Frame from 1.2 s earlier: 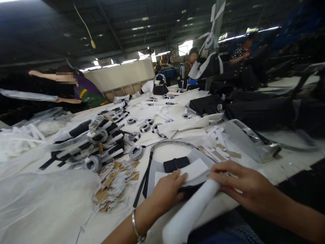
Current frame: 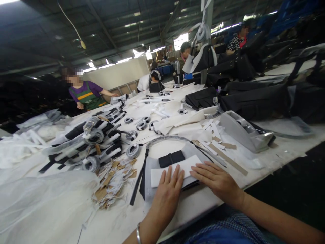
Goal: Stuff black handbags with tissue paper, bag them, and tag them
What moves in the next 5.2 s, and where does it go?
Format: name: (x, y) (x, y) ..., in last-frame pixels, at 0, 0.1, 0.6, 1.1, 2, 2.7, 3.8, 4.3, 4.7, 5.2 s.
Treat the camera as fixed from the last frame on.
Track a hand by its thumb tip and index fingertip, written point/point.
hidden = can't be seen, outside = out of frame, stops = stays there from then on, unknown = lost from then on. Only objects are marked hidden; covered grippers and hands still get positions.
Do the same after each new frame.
black handbag with tissue cover: (174, 171) (174, 171) (175, 167) (175, 168) (172, 168) (173, 161) (167, 160) (161, 155) (168, 162) (161, 173)
flat white foam pad: (176, 171) (176, 171) (175, 171) (176, 171) (165, 171) (158, 168) (151, 170) (143, 167) (158, 163) (158, 173)
folded white foam insert: hidden hidden hidden hidden (194, 174) (184, 168) (175, 163) (166, 157) (185, 166) (188, 176)
translucent tissue strip: hidden hidden hidden hidden hidden (245, 136) (192, 196) (191, 195) stops
left hand: (173, 185)/(183, 171) (179, 186)/(184, 171) (182, 183)/(191, 170) (180, 183)/(190, 170) (173, 181)/(178, 169) (165, 176)/(167, 164) (160, 175)/(157, 159) (156, 171)/(149, 154) (161, 176)/(167, 160) (166, 183)/(173, 171)
right hand: (203, 176)/(190, 172) (204, 175)/(191, 172) (232, 156)/(224, 151) (221, 166)/(223, 178) (210, 170)/(204, 165) (254, 142)/(249, 143) (190, 184)/(183, 172) unknown

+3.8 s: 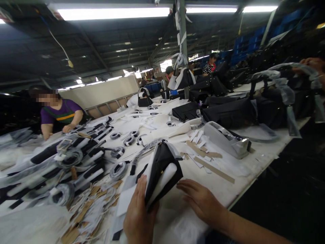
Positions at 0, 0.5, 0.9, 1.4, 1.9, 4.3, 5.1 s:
black handbag with tissue cover: (155, 178) (148, 173) (156, 180) (148, 194) (155, 203) (158, 200) (151, 204)
flat white foam pad: (136, 192) (127, 189) (146, 182) (145, 195) (157, 205) (160, 204) (154, 209)
folded white foam insert: (164, 180) (154, 173) (175, 182) (178, 193) hidden hidden hidden
translucent tissue strip: (184, 218) (183, 218) (182, 217) (180, 219) (160, 169) (160, 166) (168, 178)
left hand: (148, 197)/(143, 178) (143, 192)/(135, 172) (150, 198)/(155, 177) (154, 206)/(161, 189) (169, 210)/(171, 200) (171, 202)/(169, 196) (168, 215)/(170, 199)

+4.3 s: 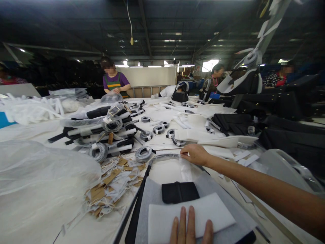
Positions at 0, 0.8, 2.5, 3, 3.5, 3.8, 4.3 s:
black handbag with tissue cover: (188, 211) (182, 213) hidden (189, 220) (187, 217) stops
translucent tissue strip: (188, 171) (202, 191) hidden (203, 207) (203, 206) (204, 210) (206, 207)
left hand: (205, 225)/(207, 217) (203, 242)/(211, 223) unknown
right hand: (183, 156)/(182, 156) (211, 205)/(212, 212) unknown

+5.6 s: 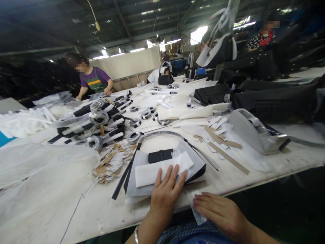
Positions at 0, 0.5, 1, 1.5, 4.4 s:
translucent tissue strip: (191, 191) (193, 201) (182, 167) (178, 160) (182, 163)
left hand: (181, 184)/(186, 173) (181, 185)/(187, 173) (182, 186)/(184, 178) (179, 182)/(183, 180) (177, 183)/(186, 175)
right hand: (208, 213)/(196, 208) (214, 224)/(198, 218) (182, 166)/(182, 170) (185, 163)/(173, 165) (293, 167)/(274, 163)

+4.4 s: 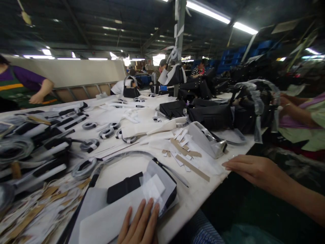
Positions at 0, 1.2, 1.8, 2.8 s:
black handbag with tissue cover: (129, 207) (127, 207) (129, 204) (124, 210)
flat white foam pad: (123, 213) (130, 210) (130, 208) (127, 209)
left hand: (147, 222)/(157, 206) (158, 227)/(158, 208) (154, 225)/(158, 208) (149, 238)/(155, 214)
right hand: (234, 170)/(224, 169) (151, 196)/(152, 186) (142, 170)/(144, 164) (159, 216)/(145, 198)

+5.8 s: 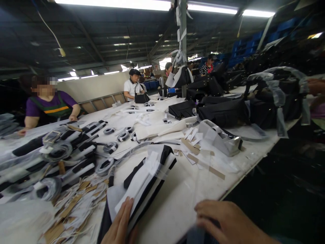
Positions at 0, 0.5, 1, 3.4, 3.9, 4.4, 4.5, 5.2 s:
black handbag with tissue cover: (143, 183) (139, 180) (146, 181) hidden hidden (168, 192) (166, 192) (172, 187)
flat white foam pad: (136, 186) (131, 180) (145, 180) hidden hidden (171, 193) (170, 194) (174, 187)
folded white foam insert: (151, 190) (149, 182) hidden hidden hidden hidden hidden hidden
translucent tissue strip: (154, 165) (149, 162) (161, 163) hidden hidden (189, 181) (189, 180) (186, 176)
translucent tissue strip: (198, 190) (165, 193) hidden (142, 172) (140, 171) (134, 182) (135, 192) (150, 199)
left hand: (128, 220)/(129, 203) (124, 218)/(122, 199) (134, 216)/(140, 198) unknown
right hand: (198, 214)/(194, 210) outside/(154, 214) (159, 225)/(151, 225) (137, 159)/(138, 160) (136, 157)/(131, 158) (136, 174)/(127, 175) (142, 187)/(130, 191) (169, 208)/(155, 211)

